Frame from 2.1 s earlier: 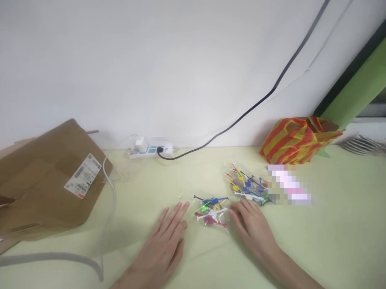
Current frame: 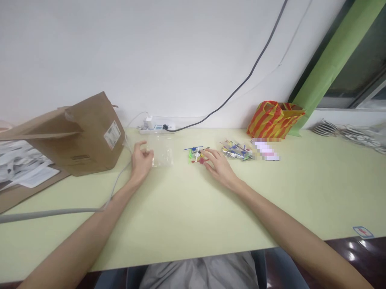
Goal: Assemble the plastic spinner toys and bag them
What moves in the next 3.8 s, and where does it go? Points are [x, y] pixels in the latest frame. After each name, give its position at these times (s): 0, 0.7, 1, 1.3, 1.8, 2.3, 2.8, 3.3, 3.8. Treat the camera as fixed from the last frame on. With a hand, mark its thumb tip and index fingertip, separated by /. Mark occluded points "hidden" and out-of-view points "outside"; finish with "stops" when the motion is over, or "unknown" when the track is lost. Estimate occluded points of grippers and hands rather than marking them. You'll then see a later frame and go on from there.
red spinner disc: [202, 161] [201, 177] [199, 174] [193, 178] [193, 181] [193, 178] [193, 175] [191, 174] hidden
right hand: [206, 164]/[199, 154] [199, 182]/[193, 178] [200, 177]/[203, 177] [201, 179]/[199, 180] [194, 184]/[193, 183] [199, 182]/[192, 184] [201, 176]/[195, 177] [197, 178]/[191, 175] [195, 179]/[199, 181]

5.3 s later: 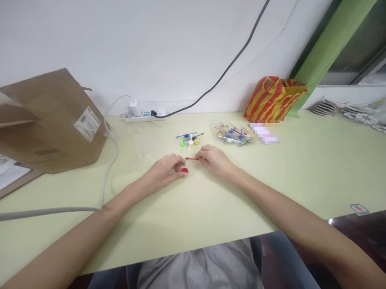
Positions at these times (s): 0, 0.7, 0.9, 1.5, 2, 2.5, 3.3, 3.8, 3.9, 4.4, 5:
red plastic stick: [192, 159] [193, 162] [193, 164] [189, 164] [177, 159] [177, 153] [173, 153] [173, 150] [173, 150] hidden hidden
red spinner disc: [185, 171] [196, 172] stops
white plastic stick: [190, 144] [190, 144] [190, 144] [190, 144] [190, 144] [190, 144] [190, 144] [188, 142] [189, 143] [188, 148] [185, 157]
white spinner disc: [191, 142] [191, 142] [191, 142] [191, 142] [191, 142] [191, 142] [191, 142] [189, 142] [189, 143] [187, 149] [183, 159]
left hand: [187, 173]/[184, 169] [183, 167]/[194, 164] [181, 168]/[195, 167] [180, 168]/[191, 167] [172, 162]/[179, 164] [172, 161]/[178, 162] [169, 159]/[178, 156] [169, 157]/[178, 155] [169, 157]/[178, 154] [173, 158]/[181, 147] [185, 160]/[184, 155]
right hand: [202, 159]/[196, 162] [200, 159]/[193, 163] [199, 159]/[190, 160] [197, 161]/[191, 166] [198, 163]/[191, 168] [198, 162]/[192, 167] [203, 150]/[191, 145] [194, 151]/[184, 149] [194, 151]/[186, 152] [192, 152]/[189, 155] [184, 156]/[189, 151]

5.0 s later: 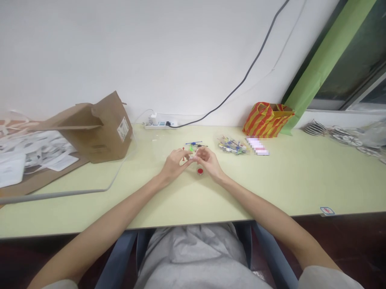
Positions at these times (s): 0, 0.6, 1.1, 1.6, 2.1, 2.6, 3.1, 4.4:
white plastic stick: [194, 157] [193, 156] [197, 158] [186, 148] [190, 162] [186, 154] stops
white spinner disc: [192, 158] [192, 159] [192, 160] [193, 161] [193, 162] [207, 155] [206, 161] [204, 161]
left hand: [193, 159]/[192, 156] [194, 161]/[192, 158] [191, 156]/[189, 156] [177, 144]/[172, 148] [195, 162]/[190, 159] [183, 155]/[186, 153] [187, 163]/[192, 158] [185, 158]/[184, 157]
right hand: [193, 155]/[196, 153] [193, 158]/[193, 162] [194, 154]/[195, 157] [189, 146]/[188, 146] [196, 164]/[194, 156] [205, 158]/[205, 155] [211, 164]/[204, 162] [211, 164]/[202, 163]

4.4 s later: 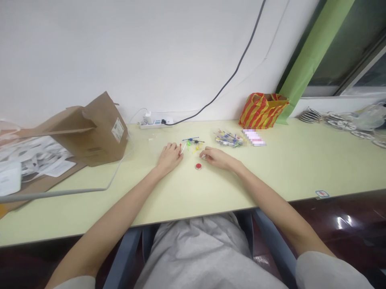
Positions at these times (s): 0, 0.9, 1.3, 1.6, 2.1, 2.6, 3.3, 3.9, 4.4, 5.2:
white spinner disc: [202, 156] [202, 156] [202, 156] [202, 156] [202, 156] [203, 156] [207, 165] [204, 165] stops
left hand: [183, 154]/[182, 154] [182, 154]/[179, 160] [183, 154]/[179, 162] [178, 151]/[181, 152] [182, 156]/[186, 152] [180, 156]/[183, 151] [199, 169]/[200, 168] stops
right hand: [209, 159]/[200, 158] [207, 159]/[200, 160] [207, 159]/[200, 160] [207, 160]/[200, 160] [207, 160]/[200, 160] [208, 160]/[201, 160] [204, 163]/[208, 165] [203, 168]/[204, 168] [202, 163]/[211, 165] [202, 170]/[203, 168]

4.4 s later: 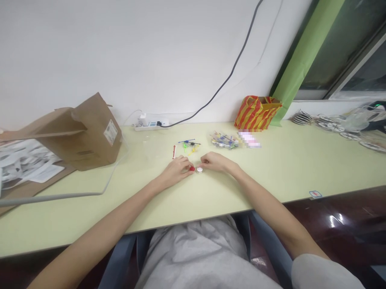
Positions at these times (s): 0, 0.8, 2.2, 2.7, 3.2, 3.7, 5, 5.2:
yellow plastic stick: [194, 149] [194, 149] hidden [179, 156] [183, 160] [186, 154] [190, 154] [191, 156]
yellow spinner disc: [194, 150] [194, 150] hidden [180, 155] [182, 158] [183, 152] [188, 158] [190, 159]
left hand: [195, 172]/[194, 171] [197, 173]/[195, 172] [183, 160]/[187, 161] [176, 156]/[183, 152] [181, 157]/[184, 158] [185, 155]/[182, 156] [191, 161]/[189, 157] [191, 163]/[190, 163]
right hand: [198, 166]/[207, 168] [198, 172]/[200, 170] [195, 159]/[187, 157] [198, 159]/[188, 150] [198, 158]/[187, 150] [188, 156]/[186, 153] [189, 156]/[191, 157] [189, 159]/[193, 160]

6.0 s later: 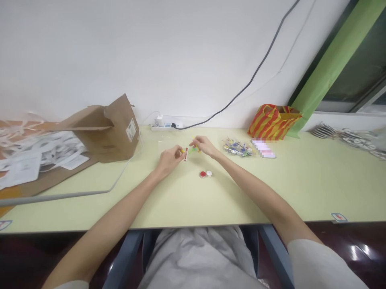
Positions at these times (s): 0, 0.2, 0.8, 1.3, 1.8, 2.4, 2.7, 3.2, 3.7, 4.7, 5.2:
yellow plastic stick: [194, 146] [196, 149] [196, 151] [197, 152] [192, 154] [190, 154] [189, 154] [190, 154] [189, 155] [188, 154] hidden
yellow spinner disc: [182, 150] [180, 149] [180, 149] [180, 149] [181, 150] [183, 150] [183, 150] [182, 150] [182, 150] [183, 151] [199, 158]
left hand: [186, 153]/[183, 153] [184, 151]/[181, 150] [184, 151]/[182, 151] [185, 152]/[182, 151] [185, 153]/[182, 152] [186, 153]/[183, 153] [186, 153]/[183, 153] [186, 153]/[183, 152] [186, 153]/[183, 153] [186, 154]/[184, 153] [201, 162]/[199, 158]
right hand: [193, 141]/[195, 146] [193, 143]/[194, 147] [195, 144]/[195, 148] [194, 148]/[195, 150] [193, 151]/[194, 155] [191, 153]/[193, 155] [188, 153]/[192, 154] [190, 152]/[193, 152] [190, 151]/[193, 152] [193, 152]/[191, 153] [198, 160]/[199, 159]

